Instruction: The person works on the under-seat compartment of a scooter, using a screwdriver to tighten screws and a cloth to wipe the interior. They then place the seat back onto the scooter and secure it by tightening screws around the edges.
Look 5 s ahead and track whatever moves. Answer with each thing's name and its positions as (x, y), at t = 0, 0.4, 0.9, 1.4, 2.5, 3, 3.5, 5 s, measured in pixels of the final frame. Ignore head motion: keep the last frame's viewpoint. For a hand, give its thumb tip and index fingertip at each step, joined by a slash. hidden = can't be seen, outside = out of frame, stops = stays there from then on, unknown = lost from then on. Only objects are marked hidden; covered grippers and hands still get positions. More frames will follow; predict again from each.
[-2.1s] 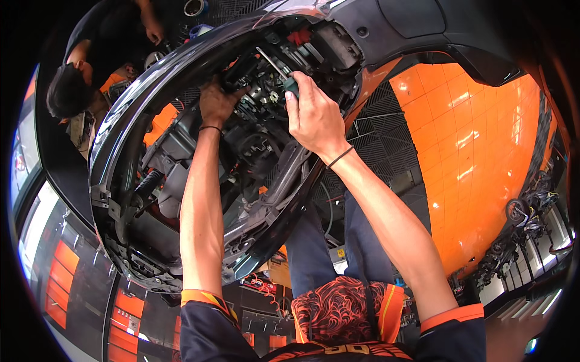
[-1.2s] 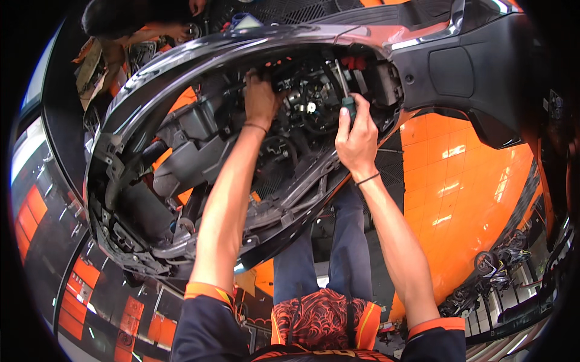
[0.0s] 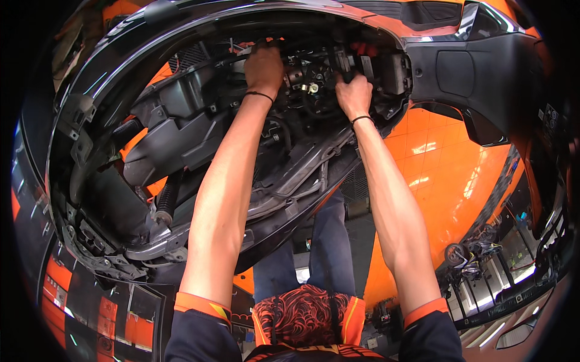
green-handled screwdriver: (347, 74) (343, 77) (339, 66) (337, 68) (339, 62) (345, 63) (407, 118) (371, 138)
left hand: (286, 65)/(275, 50) (286, 62)/(275, 48) (282, 65)/(272, 42) (282, 73)/(271, 48) (281, 68)/(271, 48) (276, 67)/(260, 40) (276, 78)/(258, 46) (305, 90)/(292, 53)
right hand: (337, 74)/(348, 76) (332, 76)/(348, 77) (329, 71)/(339, 67) (326, 68)/(339, 64) (342, 72)/(341, 68) (341, 71)/(345, 69) (408, 109)/(401, 111) (358, 106)/(357, 98)

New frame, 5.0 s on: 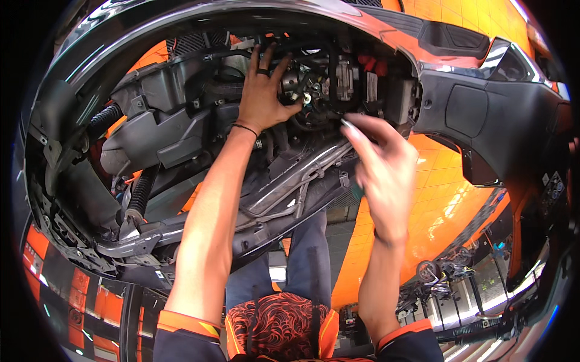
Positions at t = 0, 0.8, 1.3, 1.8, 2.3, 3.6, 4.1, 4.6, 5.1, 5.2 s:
green-handled screwdriver: (360, 174) (333, 100) (334, 92) (314, 96) (306, 102) (319, 115) (319, 118) (309, 116) (415, 226) (411, 225)
left hand: (299, 98)/(292, 55) (303, 100)/(299, 59) (287, 83)/(294, 60) (291, 81)/(295, 57) (289, 82)/(295, 56) (284, 81)/(294, 54) (281, 82)/(291, 54) (270, 65)/(279, 51) (301, 84)/(299, 64) (298, 84)/(298, 61)
right hand: (352, 136)/(354, 125) (316, 107)/(319, 102) (316, 104)/(320, 99) (314, 100)/(318, 94) (311, 102)/(321, 99) (306, 107)/(312, 100) (302, 103)/(307, 106) (295, 99)/(298, 94) (417, 203)/(405, 204) (416, 202)/(403, 204)

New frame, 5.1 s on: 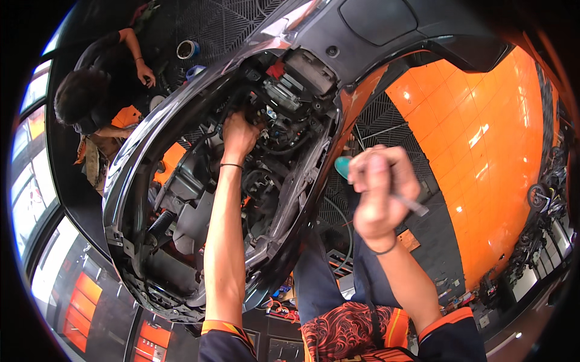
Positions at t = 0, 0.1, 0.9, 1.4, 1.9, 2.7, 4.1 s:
green-handled screwdriver: (373, 181) (390, 180) (374, 86) (352, 92) (352, 92) hidden hidden
dark T-handle socket wrench: hidden hidden hidden (382, 160) (371, 154) (391, 172) (259, 167)
left hand: (262, 122)/(252, 110) (263, 123)/(250, 108) (246, 121)/(234, 117) (227, 106)/(214, 106) (234, 85)/(215, 81) (258, 107)/(238, 107) (241, 199)/(230, 175)
right hand: (367, 154)/(360, 164) (395, 149)/(383, 161) (372, 86)/(380, 77) (373, 165)/(379, 165) (360, 155)/(361, 153) (397, 186)/(393, 190) (251, 207)/(255, 194)

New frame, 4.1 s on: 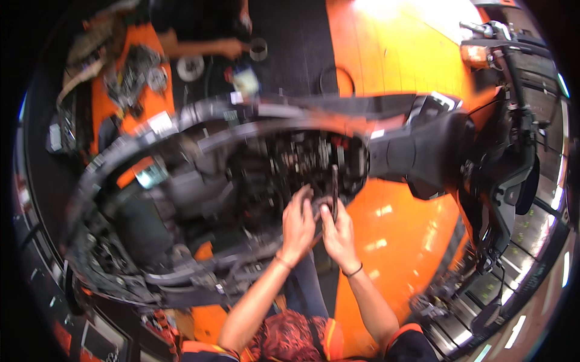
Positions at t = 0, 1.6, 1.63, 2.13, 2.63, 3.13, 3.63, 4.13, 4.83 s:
dark T-handle socket wrench: (334, 192) (304, 164) (306, 168) (295, 159) (300, 160) (273, 167) (294, 156) (289, 166) (277, 170)
left hand: (315, 203)/(309, 185) (324, 194)/(315, 171) (324, 198)/(320, 176) (317, 191)/(309, 168) (328, 192)/(310, 163) (310, 187)/(282, 163) (319, 189)/(301, 162) (315, 191)/(307, 164) (308, 184)/(303, 175)
right hand: (324, 210)/(322, 204) (293, 184)/(295, 173) (293, 184)/(294, 173) (292, 178)/(294, 171) (289, 175)/(290, 167) (287, 180)/(290, 174) (297, 175)/(300, 172) (293, 182)/(295, 175) (296, 181)/(294, 174)

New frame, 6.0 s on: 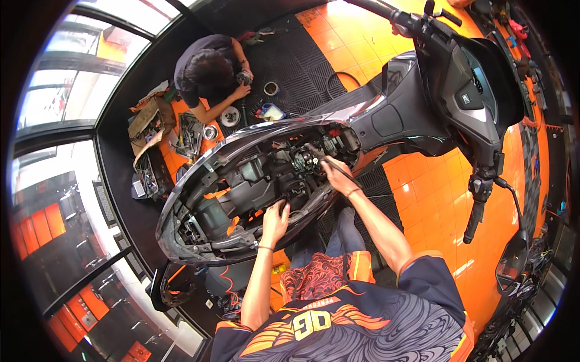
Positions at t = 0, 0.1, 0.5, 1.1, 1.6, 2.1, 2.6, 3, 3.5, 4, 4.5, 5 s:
dark T-handle socket wrench: (332, 165) (336, 196) (258, 300) (381, 295) (374, 288) (394, 278) (384, 277) (384, 277) (384, 277) (384, 277) hidden hidden
left hand: (289, 207)/(283, 201) (278, 219)/(273, 214) (271, 227)/(269, 223) (266, 220)/(263, 217) (268, 257)/(263, 249) (294, 285)/(291, 284) (303, 268)/(301, 263) (297, 271)/(294, 268) (235, 256)/(240, 253) (210, 257)/(221, 256) (211, 256)/(221, 255) (236, 246)/(241, 249)
right hand: (324, 163)/(324, 163) (336, 164)/(338, 163) (381, 200)/(384, 205) (372, 269)/(370, 271) (380, 243)/(379, 247) (389, 232)/(389, 233) (385, 248)/(387, 247) (379, 230)/(381, 229) (380, 203)/(379, 201) (353, 211)/(355, 206) (332, 194)/(335, 184) (344, 175)/(345, 170)

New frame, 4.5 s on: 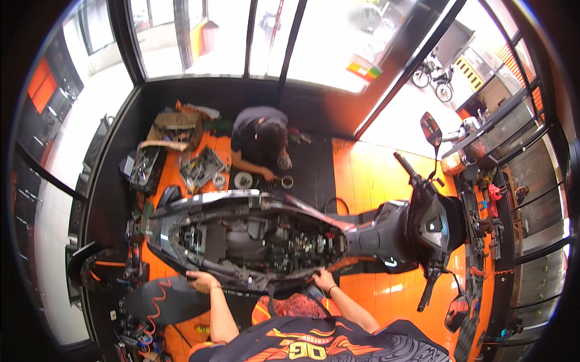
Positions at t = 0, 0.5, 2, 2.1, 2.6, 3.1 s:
left hand: (186, 272)/(189, 278) (213, 278)/(209, 285) (236, 284)/(237, 292) (238, 284)/(240, 291) (245, 283)/(237, 295) (248, 283)/(238, 299)
right hand: (312, 276)/(315, 271) (324, 267)/(324, 265) (325, 260)/(325, 259) (322, 256)/(322, 255) (325, 186)/(328, 176) (326, 163)/(325, 155)

